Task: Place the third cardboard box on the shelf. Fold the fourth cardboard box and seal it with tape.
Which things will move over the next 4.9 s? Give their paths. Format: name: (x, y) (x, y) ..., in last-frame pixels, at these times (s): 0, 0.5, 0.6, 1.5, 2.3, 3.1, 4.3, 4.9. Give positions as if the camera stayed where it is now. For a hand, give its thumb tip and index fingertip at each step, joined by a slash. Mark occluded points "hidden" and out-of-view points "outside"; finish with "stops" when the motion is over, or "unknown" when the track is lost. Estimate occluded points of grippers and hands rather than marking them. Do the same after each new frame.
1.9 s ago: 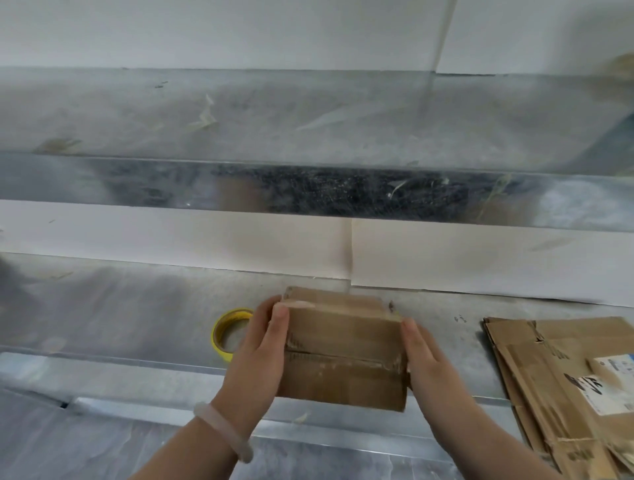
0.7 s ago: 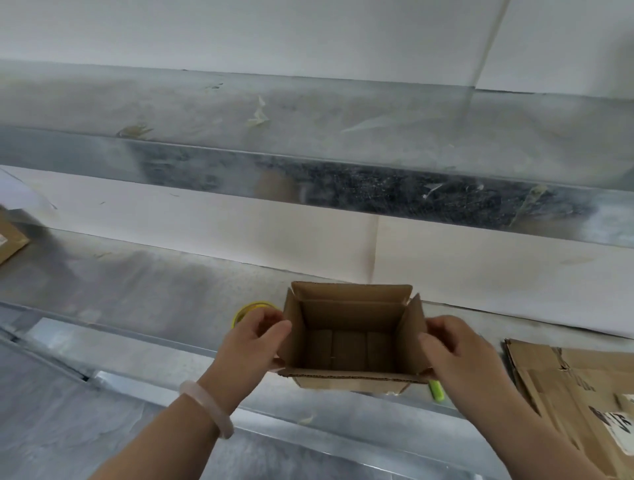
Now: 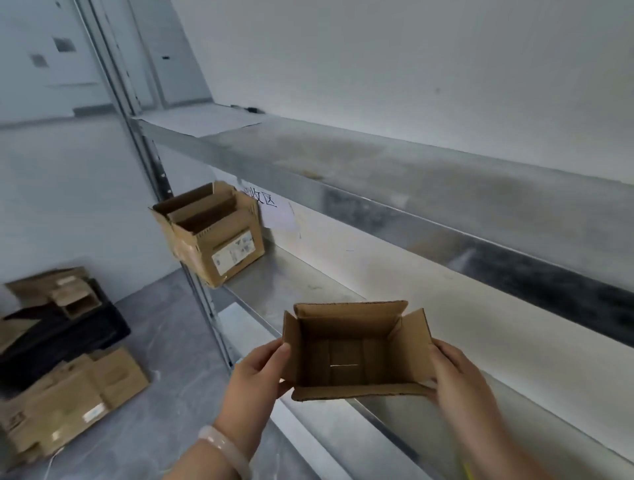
small brown cardboard box with white label: (357, 351) (237, 259) (233, 247) (218, 230) hidden hidden hidden hidden
left hand: (283, 342)/(290, 338) (195, 266)/(199, 265) (195, 259)/(199, 258) (222, 266)/(228, 247) outside unknown
right hand: (429, 339)/(419, 335) (295, 251)/(294, 250) (284, 237)/(282, 239) (258, 275)/(276, 254) unknown

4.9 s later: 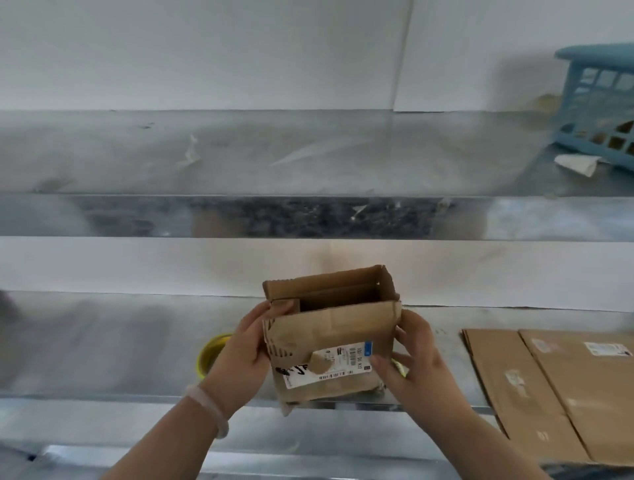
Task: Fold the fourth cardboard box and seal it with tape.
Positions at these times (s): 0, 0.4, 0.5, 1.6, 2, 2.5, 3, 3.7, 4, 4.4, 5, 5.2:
cardboard box with torn blue-and-white label: (332, 338) (317, 342) (321, 343) (319, 342) (320, 333) (312, 344) (290, 349) (317, 358) (320, 359) (322, 363) stops
yellow tape roll: (218, 356) (218, 356) (218, 356) (218, 356) (218, 356) (218, 356) (218, 356) (218, 356) (217, 364) (223, 316) (309, 315) (315, 316)
left hand: (267, 341)/(290, 299) (254, 316)/(277, 308) (267, 330)/(280, 309) (281, 315)/(288, 295) (279, 311)/(287, 288) (267, 323)/(275, 301) (250, 310)/(264, 297) (289, 343)/(292, 315) (246, 375)/(239, 334) (202, 324)/(217, 320) (310, 289)/(319, 296) (324, 295)/(330, 301)
right hand: (369, 358)/(391, 309) (366, 335)/(368, 327) (369, 330)/(374, 326) (345, 348)/(350, 303) (344, 336)/(347, 293) (333, 342)/(336, 301) (313, 342)/(320, 306) (334, 354)/(336, 316) (334, 351)/(337, 319) (333, 352)/(336, 321) (350, 293)/(334, 298) (340, 294)/(336, 299)

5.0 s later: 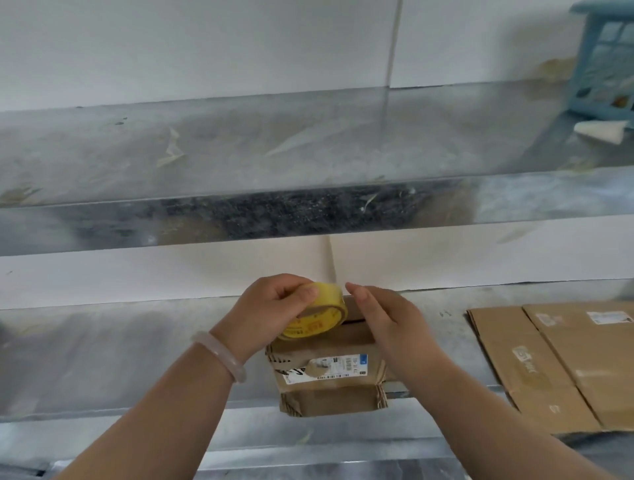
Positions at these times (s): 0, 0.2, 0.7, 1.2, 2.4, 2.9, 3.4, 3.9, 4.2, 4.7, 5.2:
yellow tape roll: (313, 311) (320, 312) (323, 315) (323, 316) (326, 299) (327, 296) (329, 297) (312, 301) (302, 302) (293, 301) (296, 303)
left hand: (313, 285)/(322, 291) (328, 290)/(334, 296) (331, 295)/(334, 298) (329, 295)/(334, 299) (329, 291)/(323, 295) (330, 291)/(330, 292) (334, 296)/(332, 296) (316, 292)/(319, 284) (324, 295)/(322, 273) (309, 310)/(299, 279) (304, 348)/(285, 294)
right hand: (356, 286)/(339, 292) (345, 288)/(341, 292) (351, 292)/(356, 304) (361, 292)/(355, 305) (383, 257)/(381, 266) (384, 264)/(359, 277) (361, 277)/(361, 285) (366, 286)/(364, 300) (378, 286)/(374, 295) (378, 290)/(374, 298) (381, 291)/(378, 299)

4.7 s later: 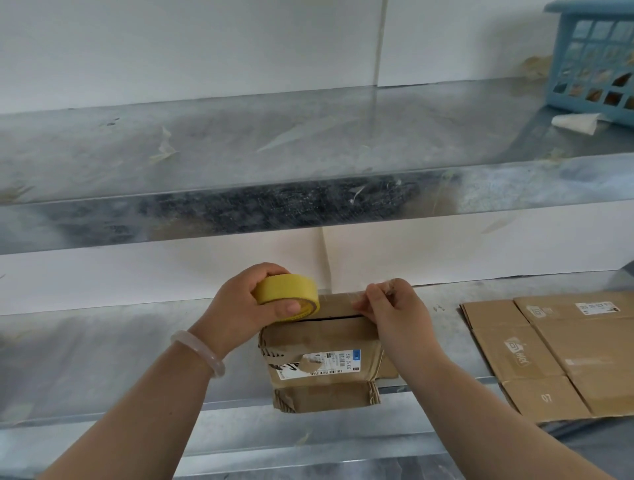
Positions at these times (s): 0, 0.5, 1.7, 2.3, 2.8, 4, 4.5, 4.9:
yellow tape roll: (287, 296) (292, 300) (304, 298) (311, 301) (315, 301) (317, 300) (318, 289) (324, 285)
left hand: (304, 305)/(293, 276) (300, 344)/(279, 291) (307, 335)/(283, 292) (298, 315)/(288, 293) (296, 308)/(291, 293) (298, 306)/(291, 291) (313, 295)/(311, 276) (329, 283)/(323, 261)
right hand: (371, 285)/(367, 293) (375, 286)/(371, 294) (389, 287)/(390, 297) (398, 299)/(397, 305) (382, 317)/(380, 323) (344, 334)/(362, 276) (352, 328)/(356, 295) (353, 321)/(356, 298)

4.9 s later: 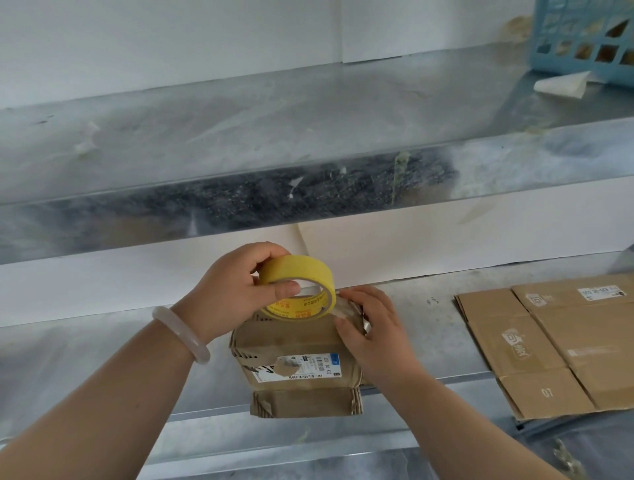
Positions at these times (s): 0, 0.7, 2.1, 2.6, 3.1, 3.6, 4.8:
yellow tape roll: (297, 287) (216, 296) (185, 337) (192, 351) (193, 354) (198, 356) (206, 361)
left hand: (303, 284)/(295, 261) (253, 314)/(251, 284) (232, 322)/(236, 299) (244, 320)/(231, 328) (246, 323)/(231, 329) (239, 322)/(236, 324) (234, 354)/(237, 335)
right hand: (337, 321)/(339, 296) (331, 324)/(338, 293) (319, 335)/(328, 294) (323, 328)/(329, 294) (304, 346)/(312, 317) (281, 354)/(285, 311) (284, 355)/(282, 308)

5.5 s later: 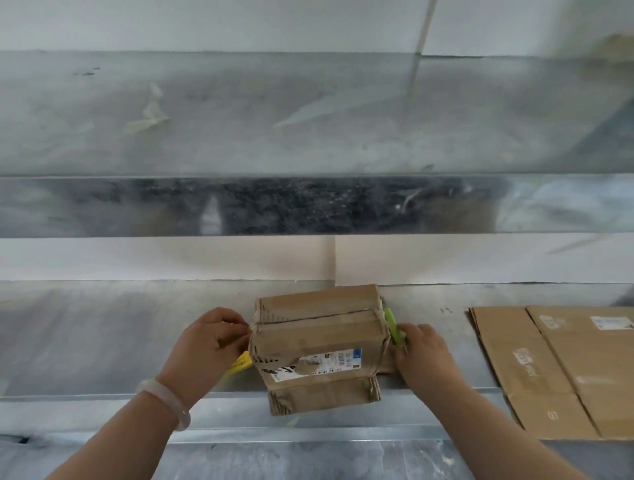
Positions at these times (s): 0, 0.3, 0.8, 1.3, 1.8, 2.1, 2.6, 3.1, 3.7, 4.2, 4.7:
cardboard box with torn blue-and-white label: (320, 348) (320, 348) (320, 348) (320, 348) (320, 348) (320, 348) (320, 348) (326, 339) (336, 348) (334, 352) (340, 329)
yellow tape roll: (232, 353) (232, 360) (219, 365) (217, 365) (214, 346) (208, 345) (199, 344) stops
green utility knife: (394, 329) (406, 324) (297, 364) (221, 359) (239, 353) (235, 367) (411, 335) (430, 349) (456, 368) stops
left hand: (249, 340)/(255, 339) (247, 338)/(252, 336) (232, 347)/(235, 348) (236, 343)/(236, 344) (228, 330)/(224, 333) (208, 322)/(208, 326) (223, 365)/(228, 361) (278, 307)/(266, 292) (278, 311)/(295, 318) (265, 314)/(285, 309) (287, 380)/(294, 354)
right hand: (395, 341)/(397, 326) (413, 338)/(411, 332) (313, 396)/(295, 367) (247, 407)/(243, 344) (269, 396)/(256, 348) (261, 398)/(259, 362) (439, 360)/(425, 336) (365, 274)/(366, 269) (373, 301)/(368, 323) (378, 304)/(362, 316) (339, 360)/(333, 305)

